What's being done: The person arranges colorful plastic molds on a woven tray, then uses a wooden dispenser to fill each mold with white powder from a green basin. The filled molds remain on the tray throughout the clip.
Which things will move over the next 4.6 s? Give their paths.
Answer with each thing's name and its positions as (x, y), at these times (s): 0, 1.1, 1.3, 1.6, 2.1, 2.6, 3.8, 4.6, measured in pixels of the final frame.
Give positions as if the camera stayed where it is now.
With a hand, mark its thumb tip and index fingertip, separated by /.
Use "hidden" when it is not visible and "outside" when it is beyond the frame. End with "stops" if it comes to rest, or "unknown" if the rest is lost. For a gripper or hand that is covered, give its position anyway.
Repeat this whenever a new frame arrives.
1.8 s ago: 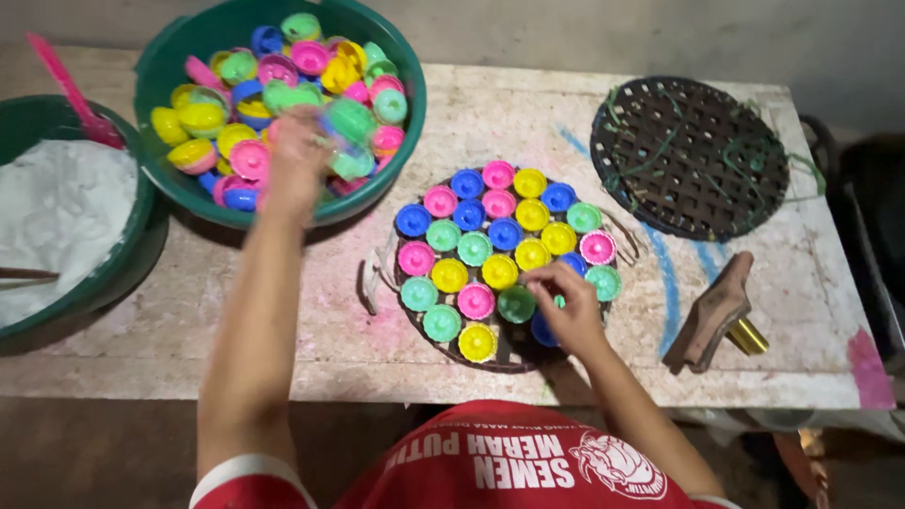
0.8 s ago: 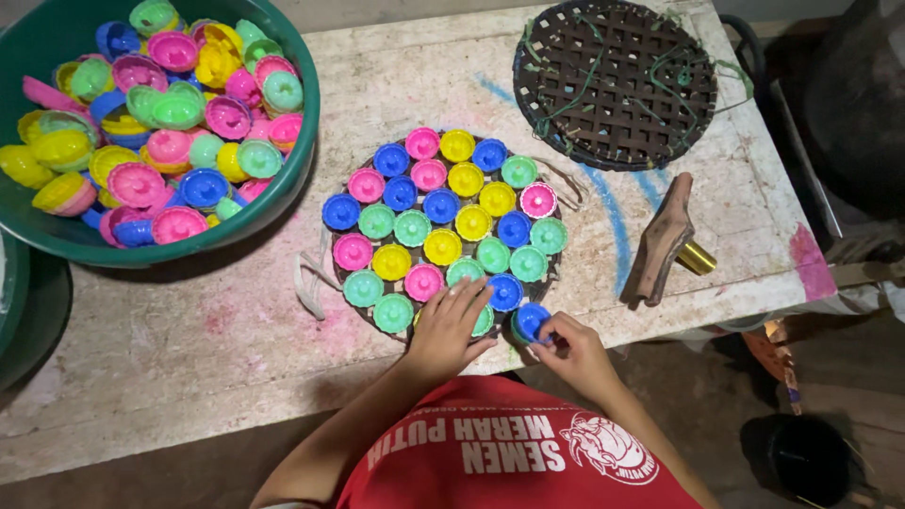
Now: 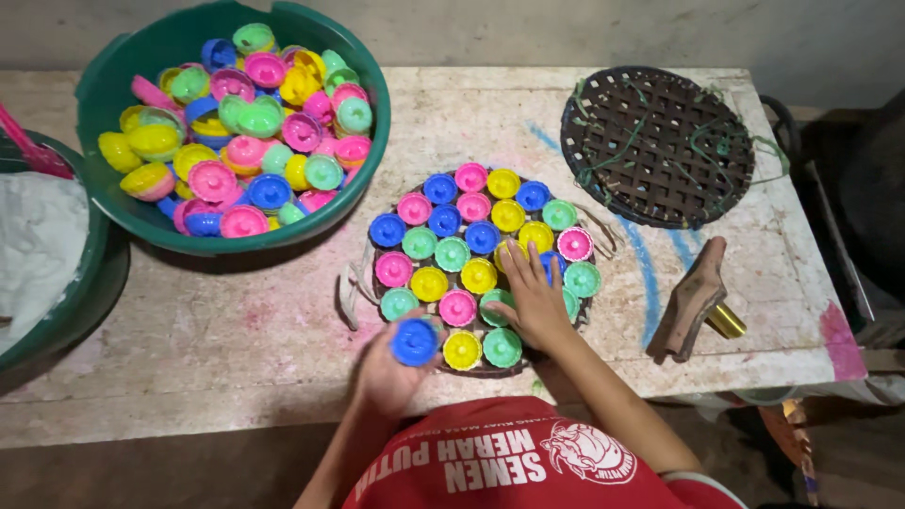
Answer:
round woven tray holding molds: (481, 271) (481, 271) (481, 271) (496, 272) (492, 265) (511, 287) (490, 270) (490, 270)
wooden press handle with brass cylinder: (704, 307) (704, 307) (704, 307) (727, 305) (724, 307) (431, 320) (205, 308) (143, 391)
wooden press handle with white plunger: (697, 294) (697, 294) (697, 294) (719, 292) (716, 294) (501, 378) (232, 171) (180, 284)
blue plastic mold: (414, 341) (320, 179) stops
left hand: (389, 324)/(419, 313) (316, 268)/(299, 241) (347, 278)/(335, 251) (396, 286)/(394, 258) (402, 298)/(394, 266) (475, 387)/(424, 317) (221, 292)/(224, 279) (192, 408)/(213, 381)
right hand: (486, 306)/(503, 251) (434, 249)/(449, 202) (555, 248)/(593, 220) (676, 331)/(738, 308) (692, 340)/(739, 316) (555, 414)/(540, 391) (287, 233)/(303, 212) (326, 244)/(318, 223)

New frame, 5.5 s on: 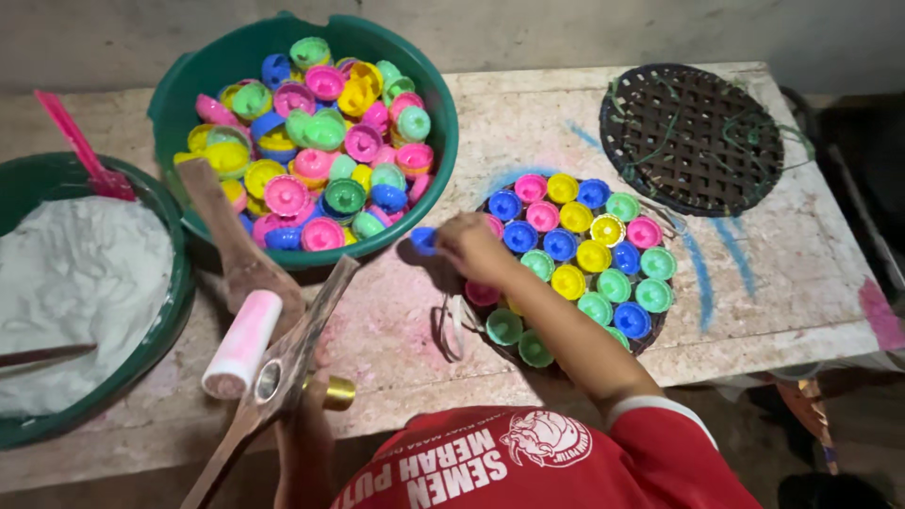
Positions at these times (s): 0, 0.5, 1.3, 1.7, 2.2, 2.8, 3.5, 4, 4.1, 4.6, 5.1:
wooden press handle with brass cylinder: (276, 378) (271, 376) (281, 394) (293, 393) (290, 421) outside outside outside outside outside outside
wooden press handle with white plunger: (257, 283) (250, 281) (253, 301) (265, 299) (243, 323) outside outside outside outside outside outside
brown wooden spatula: (35, 355) (35, 355) (35, 355) (35, 355) (35, 355) (35, 355) (35, 355) (47, 358) (104, 317) (38, 300) (57, 343)
green basin of white dough: (71, 297) (71, 297) (71, 297) (71, 297) (71, 297) (71, 297) (61, 279) outside stops
blue plastic mold: (426, 240) (503, 265) (509, 264) (507, 255) stops
left hand: (320, 383)/(316, 355) (319, 377)/(314, 356) (327, 390)/(322, 369) (343, 389)/(335, 364) (340, 396)/(332, 385) outside outside outside outside outside outside
right hand: (440, 254)/(443, 247) (513, 286)/(509, 275) (491, 276)/(507, 226) (531, 246)/(553, 203) (563, 212)/(588, 175) (488, 201)/(493, 166) (134, 378)/(114, 367) (81, 405)/(76, 382) (108, 360)/(126, 354) (62, 298)/(68, 291) (98, 356)/(41, 342)

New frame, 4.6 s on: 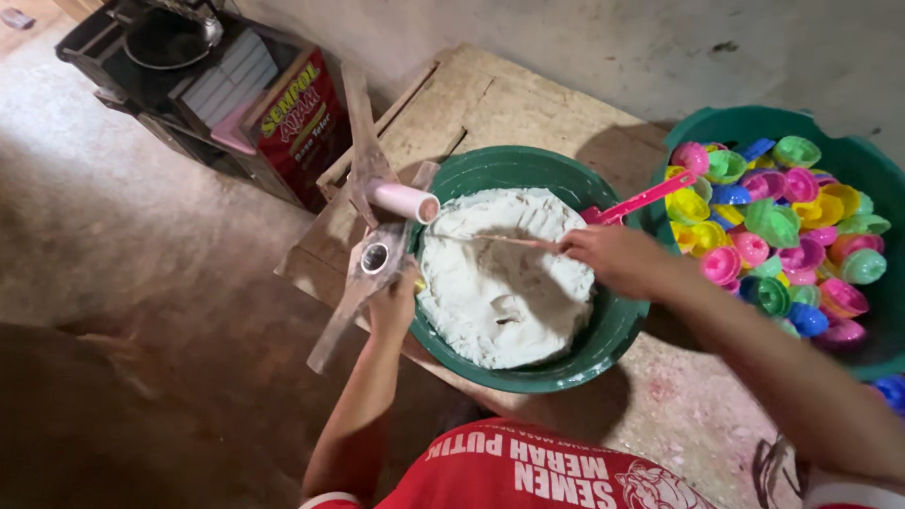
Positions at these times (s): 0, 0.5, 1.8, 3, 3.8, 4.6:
wooden press handle with brass cylinder: (375, 259) (381, 255) (477, 282) (442, 233) (440, 241) (399, 247)
wooden press handle with white plunger: (366, 177) (374, 180) (529, 235) (447, 163) (459, 178) (394, 179)
brown wooden spatula: (544, 245) (491, 262) (653, 257) (540, 267) (599, 256) (561, 288)
left hand: (411, 266)/(409, 262) (413, 259)/(400, 240) (502, 292)/(501, 262) (459, 236)/(433, 168) (443, 232)/(427, 183) (423, 233)/(388, 195)
right hand: (566, 257)/(558, 248) (503, 289)/(478, 252) (595, 284)/(578, 278) (536, 286)/(522, 260) (516, 277)/(512, 267) (486, 315)/(477, 289)

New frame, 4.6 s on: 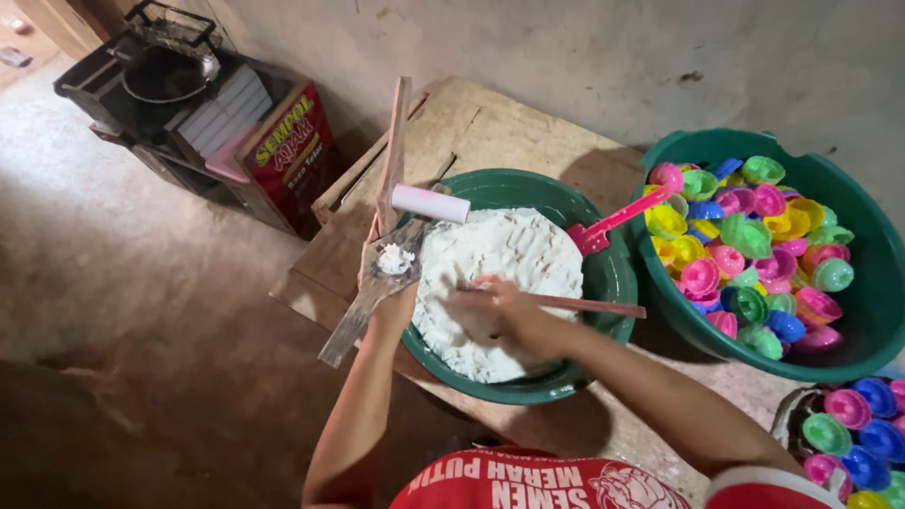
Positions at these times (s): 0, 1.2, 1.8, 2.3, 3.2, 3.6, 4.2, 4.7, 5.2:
wooden press handle with brass cylinder: (393, 262) (454, 286) (474, 284) (489, 288) (434, 240) (441, 235) (581, 357) outside outside
wooden press handle with white plunger: (389, 195) (477, 217) (516, 240) (536, 244) (454, 172) (455, 169) (755, 338) outside outside
brown wooden spatula: (552, 301) (566, 289) (626, 294) (642, 277) (505, 299) (503, 287) (472, 275) stops
left hand: (417, 247)/(383, 211) (464, 287)/(445, 230) (482, 315)/(482, 277) (507, 311)/(506, 273) (449, 254)/(436, 195) (445, 234)/(434, 184) (589, 406)/(616, 383) outside outside
right hand: (479, 328)/(469, 302) (584, 302)/(561, 295) (591, 308)/(560, 281) (596, 293)/(590, 294) (523, 315)/(506, 278) (516, 312)/(503, 281) (809, 359)/(743, 252) outside outside

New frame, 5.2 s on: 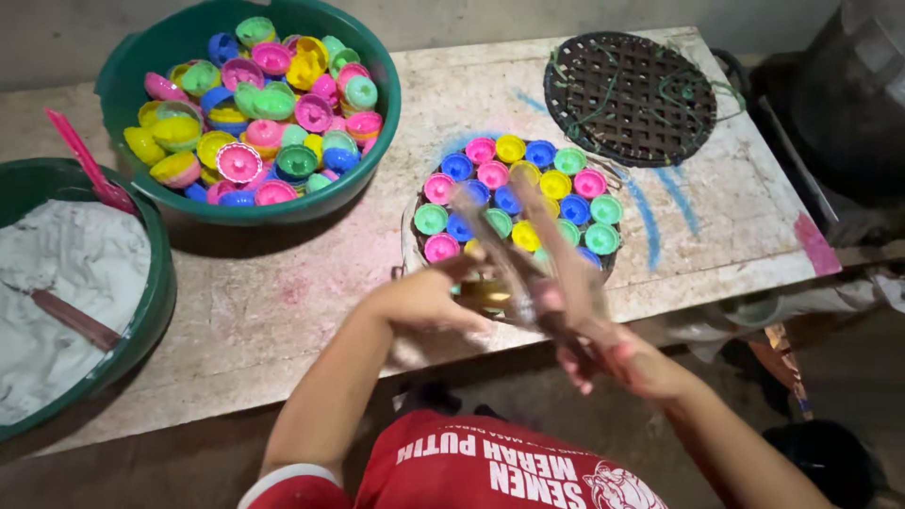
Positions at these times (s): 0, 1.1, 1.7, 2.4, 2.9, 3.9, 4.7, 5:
wooden press handle with brass cylinder: (512, 283) (703, 163) (549, 232) (517, 251) (510, 252) (513, 243) (518, 200) (548, 182)
wooden press handle with white plunger: (573, 283) (750, 178) (565, 199) (517, 225) (511, 230) (519, 216) (535, 181) (575, 169)
left hand: (482, 311)/(504, 252) (576, 194)/(564, 153) (444, 202)/(473, 165) (410, 240)/(426, 234) (404, 237)/(424, 232) (411, 212)/(429, 209) (489, 288)/(488, 263) (505, 291)/(485, 274)
right hand: (633, 341)/(559, 342) (714, 225)/(680, 215) (596, 198)/(597, 242) (543, 216)/(585, 239) (540, 226)/(567, 247) (542, 209)/(572, 233) (569, 192)/(571, 221) (607, 184)/(580, 216)

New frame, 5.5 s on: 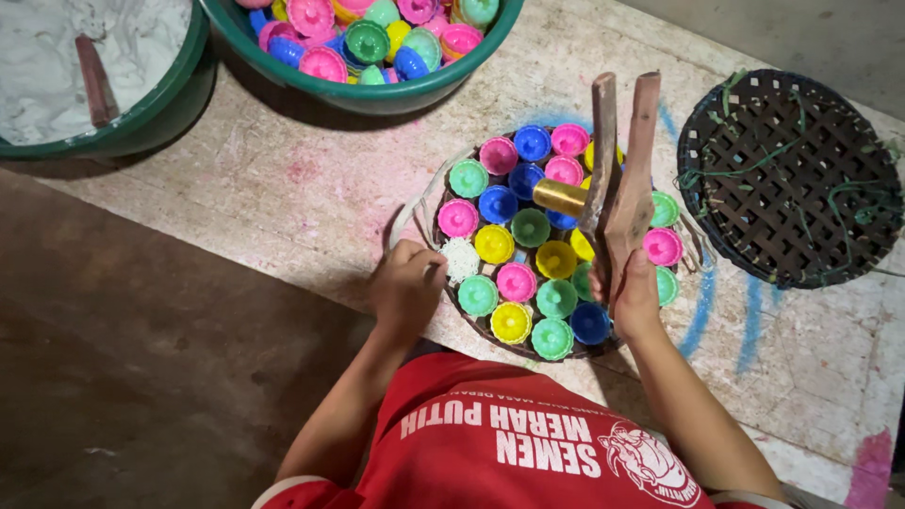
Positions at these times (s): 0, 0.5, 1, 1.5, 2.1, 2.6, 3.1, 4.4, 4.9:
wooden press handle with brass cylinder: (593, 205) (600, 210) (533, 223) (495, 228) (497, 225) (522, 209) (545, 195) (264, 310) (324, 183)
wooden press handle with white plunger: (631, 215) (639, 219) (562, 215) (511, 212) (510, 209) (539, 198) (564, 185) (371, 356) (401, 144)
left hand: (443, 264)/(440, 264) (437, 260)/(448, 237) (467, 203)/(462, 162) (421, 147)/(432, 165) (425, 144)/(432, 164) (469, 163)/(488, 163) (489, 213)/(468, 177) (266, 311)/(304, 289) (339, 228)/(360, 224)
right hand: (647, 252)/(596, 254) (653, 261)/(600, 261) (598, 240)/(587, 275) (540, 225)/(563, 252) (537, 226)/(558, 246) (563, 217)/(575, 238) (591, 213)/(595, 237) (396, 389)/(432, 359) (393, 77)/(351, 12)

